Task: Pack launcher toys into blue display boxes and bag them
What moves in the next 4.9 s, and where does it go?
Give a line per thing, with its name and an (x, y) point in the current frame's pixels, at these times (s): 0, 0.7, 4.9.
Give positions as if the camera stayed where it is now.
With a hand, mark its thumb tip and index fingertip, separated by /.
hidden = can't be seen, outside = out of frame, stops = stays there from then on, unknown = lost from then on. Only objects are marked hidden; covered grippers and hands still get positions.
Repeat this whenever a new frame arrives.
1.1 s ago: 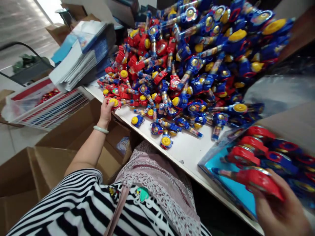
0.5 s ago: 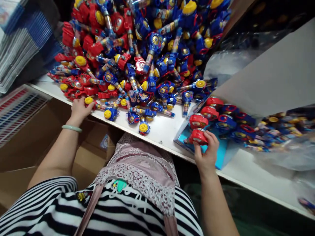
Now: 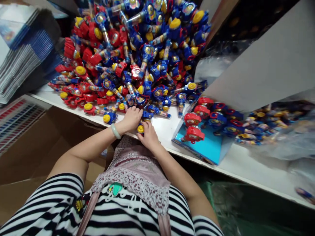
blue launcher toy: (141, 128) (210, 145) (221, 135)
blue launcher toy: (145, 114) (165, 123) (207, 146)
left hand: (140, 117)/(142, 113) (180, 142)/(173, 137) unknown
right hand: (138, 134)/(141, 123) (206, 155)/(211, 130) (229, 143)/(252, 137)

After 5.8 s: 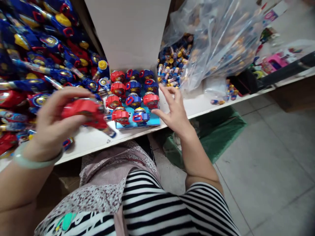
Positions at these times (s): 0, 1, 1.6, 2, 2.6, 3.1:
red launcher toy: (83, 110) (156, 112) stops
blue display box: (135, 105) (135, 105) (131, 96) (136, 95) stops
left hand: (96, 115)/(95, 94) (138, 113)/(140, 99) (73, 2)/(103, 47) (107, 70)/(107, 60) (102, 93)/(99, 81) (113, 96)/(115, 92)
right hand: (147, 113)/(153, 87) (154, 125)/(159, 103) (173, 13)/(155, 45) (157, 73)/(159, 60) (161, 94)/(157, 75) (160, 94)/(157, 77)

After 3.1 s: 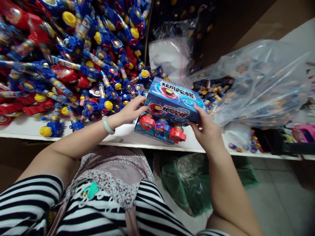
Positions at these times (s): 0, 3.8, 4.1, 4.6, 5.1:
red launcher toy: (147, 123) (182, 98) stops
blue launcher toy: (161, 128) (170, 91) stops
red launcher toy: (177, 134) (161, 82) (159, 84) stops
clear plastic bag: hidden hidden (172, 60) (175, 63) (184, 12)
left hand: (147, 107)/(149, 104) (130, 134)/(138, 119) (123, 114)/(128, 109) (134, 89)/(138, 90) unknown
right hand: (189, 123)/(192, 107) (191, 105)/(185, 107) (180, 83)/(180, 84) (194, 58)/(192, 61) unknown

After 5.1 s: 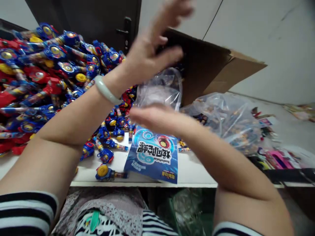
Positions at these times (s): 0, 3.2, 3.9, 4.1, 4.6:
clear plastic bag: (158, 92) (151, 119) (154, 121) (154, 125) (151, 136)
left hand: (169, 59)/(182, 46) (135, 136)/(133, 134) (132, 125)/(132, 124) (128, 134)/(131, 134) (122, 156)/(125, 158)

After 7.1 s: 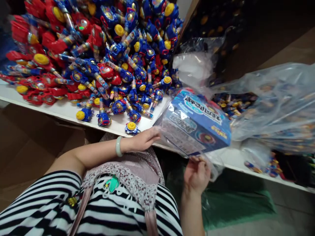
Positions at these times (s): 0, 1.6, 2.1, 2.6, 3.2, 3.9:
blue display box: (195, 123) (187, 141) stops
clear plastic bag: (192, 129) (189, 146) (179, 142) (178, 144) (182, 149) (182, 150)
left hand: (159, 137)/(160, 139) (137, 141)/(136, 142) (130, 133)/(129, 135) (131, 137)/(131, 134) (128, 139)/(134, 156) (143, 155)/(138, 157)
right hand: (198, 160)/(197, 161) (134, 140)/(136, 140) unknown

